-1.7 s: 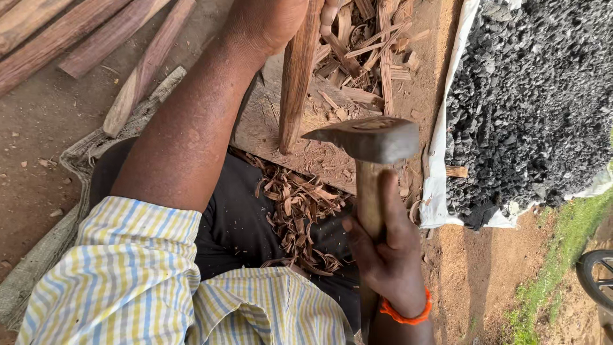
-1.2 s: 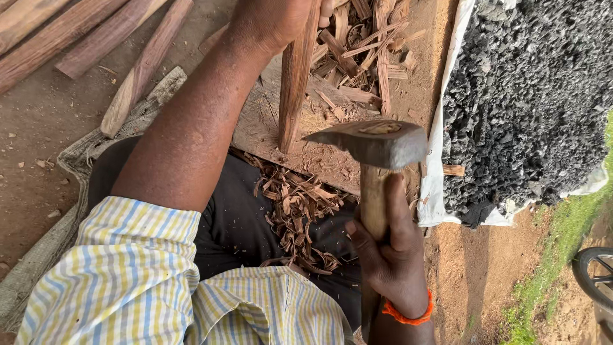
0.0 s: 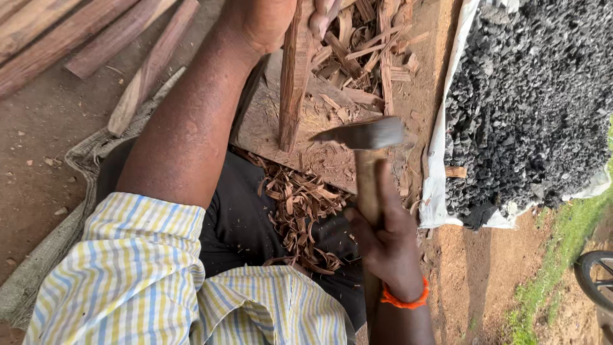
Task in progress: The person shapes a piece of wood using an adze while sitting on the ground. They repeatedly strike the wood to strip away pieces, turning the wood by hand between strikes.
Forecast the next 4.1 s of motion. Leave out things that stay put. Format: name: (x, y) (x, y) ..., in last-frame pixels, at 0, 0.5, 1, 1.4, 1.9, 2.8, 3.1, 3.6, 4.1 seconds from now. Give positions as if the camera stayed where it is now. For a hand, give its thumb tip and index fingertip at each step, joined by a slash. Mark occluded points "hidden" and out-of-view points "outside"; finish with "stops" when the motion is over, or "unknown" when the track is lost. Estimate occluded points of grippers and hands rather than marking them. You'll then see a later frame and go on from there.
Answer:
adze with steel head and wooden handle: (367, 167) (366, 161) (372, 167) (338, 182) (354, 161) (326, 165) (398, 186) (371, 176) (368, 175)
reddish-brown faceted wooden stick: (298, 53) (291, 49) (297, 55) (304, 63) (312, 54) (295, 45) (292, 48) (284, 46) (289, 49)
left hand: outside/(315, 15) outside/(311, 19) outside/(310, 19) outside/(322, 16) outside/(321, 14) outside/(313, 7) outside/(309, 17) outside/(300, 15) outside/(298, 10)
right hand: (351, 216)/(384, 165) (354, 219)/(384, 161) (355, 215)/(390, 162) (332, 222)/(350, 172) (345, 207)/(366, 150) (326, 204)/(341, 153) (373, 233)/(424, 179) (358, 221)/(393, 176) (356, 218)/(391, 170)

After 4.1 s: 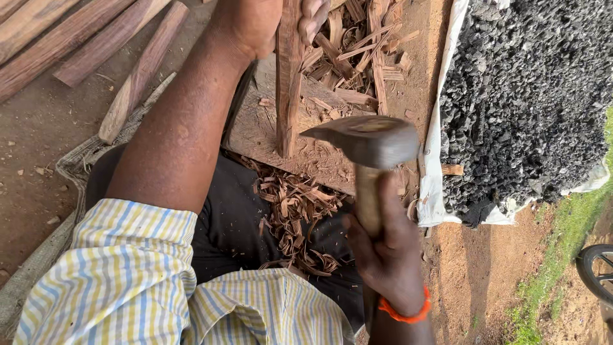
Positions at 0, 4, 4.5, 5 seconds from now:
adze with steel head and wooden handle: (368, 179) (321, 176) (314, 177) (357, 205)
reddish-brown faceted wooden stick: (289, 53) hidden hidden (269, 67)
right hand: (355, 222)/(391, 174) (319, 215)/(333, 165) (315, 218)/(324, 165) (345, 244)/(371, 197)

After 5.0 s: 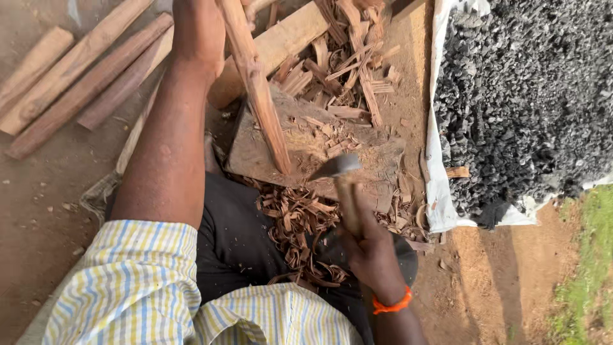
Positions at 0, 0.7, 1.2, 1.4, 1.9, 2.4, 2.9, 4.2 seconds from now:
adze with steel head and wooden handle: (345, 192) (374, 206) (405, 195) (409, 200) (407, 191) (397, 189) (401, 191) (388, 169)
reddish-brown faceted wooden stick: (252, 73) (208, 229) (335, 210) (347, 183) (345, 101) (357, 37) (353, 50) (367, 99)
left hand: outside (167, 290)/(129, 250) (304, 295)/(304, 244) (317, 247)/(320, 214) (319, 194)/(311, 143) (359, 64)/(364, 43) (367, 3)/outside (398, 36)/(389, 58)
right hand: (338, 231)/(356, 182) (358, 244)/(374, 197) (386, 228)/(401, 191) (392, 235)/(407, 194) (397, 227)/(397, 186) (395, 225)/(382, 189) (401, 227)/(384, 198) (369, 211)/(398, 160)

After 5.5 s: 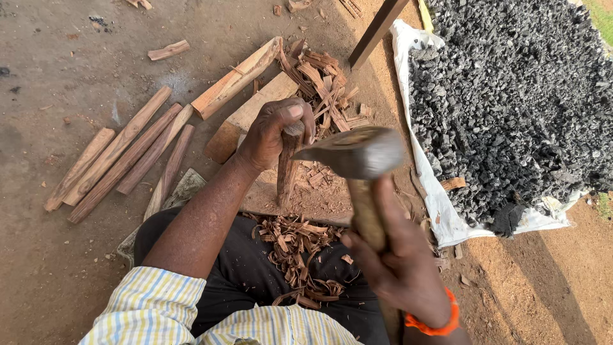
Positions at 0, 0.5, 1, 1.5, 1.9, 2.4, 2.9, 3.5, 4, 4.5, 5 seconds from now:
adze with steel head and wooden handle: (363, 194) (341, 186) (337, 184) (375, 192) (412, 209) (399, 208) (370, 193) (320, 187) (344, 192) (349, 201) (345, 203)
reddish-brown faceted wooden stick: (288, 163) (285, 161) (283, 160) (280, 157) (279, 156) (278, 157) (278, 154) (275, 150) stops
left hand: (295, 110)/(304, 133) (293, 108)/(302, 126) (289, 105)/(301, 124) (287, 102)/(297, 123) (287, 97)/(297, 120) (287, 96)/(299, 118) (283, 91)/(295, 112) (280, 84)/(298, 108) (279, 79)/(297, 101) (278, 79)/(297, 101) (281, 81)/(300, 113)
right hand: (353, 238)/(393, 169) (332, 229)/(354, 168) (332, 227)/(353, 165) (350, 230)/(391, 155) (381, 248)/(455, 178) (370, 244)/(438, 176) (347, 233)/(387, 167) (317, 229)/(323, 171) (341, 234)/(369, 169) (337, 241)/(366, 173) (328, 244)/(344, 178)

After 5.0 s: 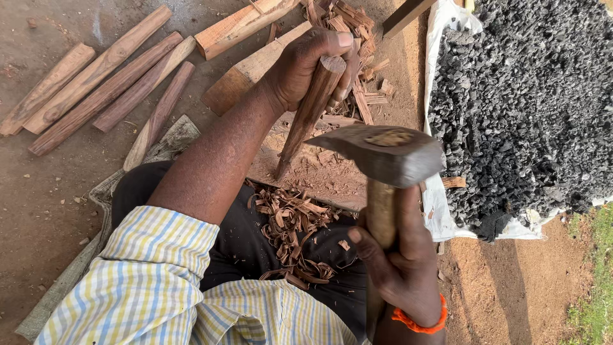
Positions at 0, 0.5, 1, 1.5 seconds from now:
adze with steel head and wooden handle: (382, 196) (414, 182) (413, 196) (430, 211)
left hand: (344, 39)/(346, 83) (344, 49)/(344, 87) (340, 48)/(340, 86) (349, 60)/(348, 96)
right hand: (349, 234)/(392, 170) (376, 223)/(433, 165) (377, 230)/(439, 177) (387, 243)/(460, 186)

